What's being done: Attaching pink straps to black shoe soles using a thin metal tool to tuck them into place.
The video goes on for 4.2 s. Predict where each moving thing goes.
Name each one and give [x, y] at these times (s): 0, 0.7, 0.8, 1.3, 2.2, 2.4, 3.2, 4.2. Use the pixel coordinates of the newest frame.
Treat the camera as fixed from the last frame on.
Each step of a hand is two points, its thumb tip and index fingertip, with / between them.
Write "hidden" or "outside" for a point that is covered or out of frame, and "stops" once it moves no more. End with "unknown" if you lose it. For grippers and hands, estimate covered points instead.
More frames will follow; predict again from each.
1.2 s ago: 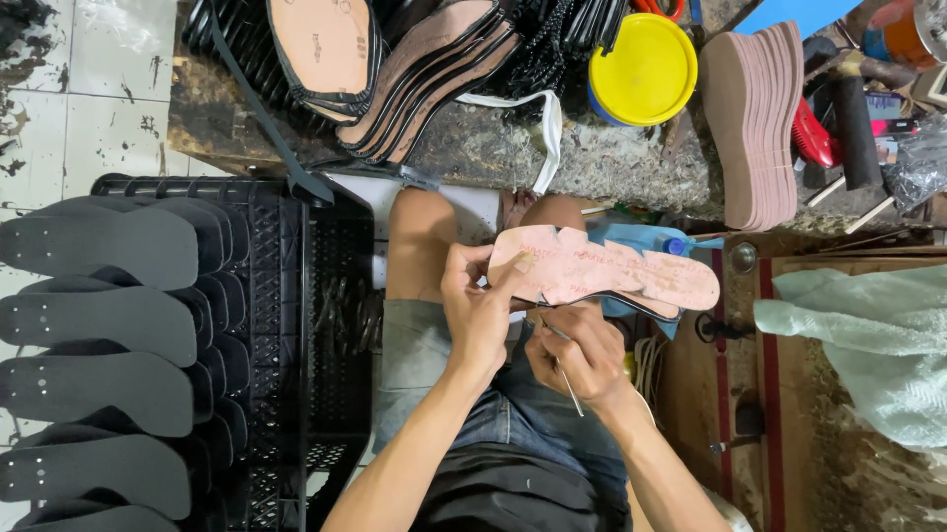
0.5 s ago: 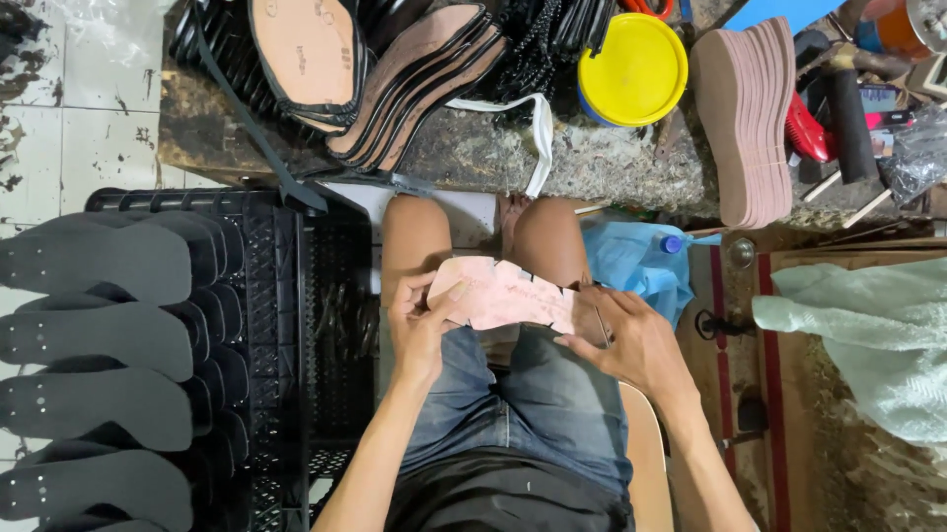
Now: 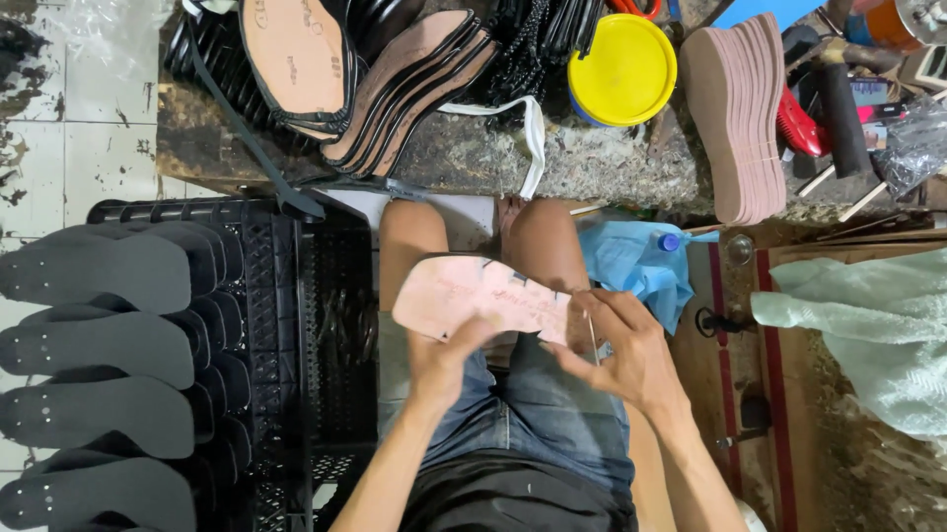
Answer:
pink shoe sole with black trim: [511, 306] [485, 346] [487, 351] [486, 357] [499, 273] [499, 272] [493, 348] [500, 356]
thin metal tool: [593, 337] [642, 344] [644, 346] [634, 343] [573, 382] [574, 381] [640, 349] [637, 354]
left hand: [497, 322]/[463, 287] [503, 362]/[486, 325] [508, 368]/[494, 338] [512, 366]/[504, 354] [538, 270]/[502, 249] [536, 270]/[499, 247] [537, 373]/[526, 347] [535, 376]/[542, 352]
right hand: [551, 345]/[575, 299] [577, 340]/[577, 332] [578, 343]/[586, 338] [577, 347]/[585, 343] [559, 325]/[551, 337] [560, 326]/[548, 336] [574, 343]/[591, 348] [572, 353]/[591, 359]

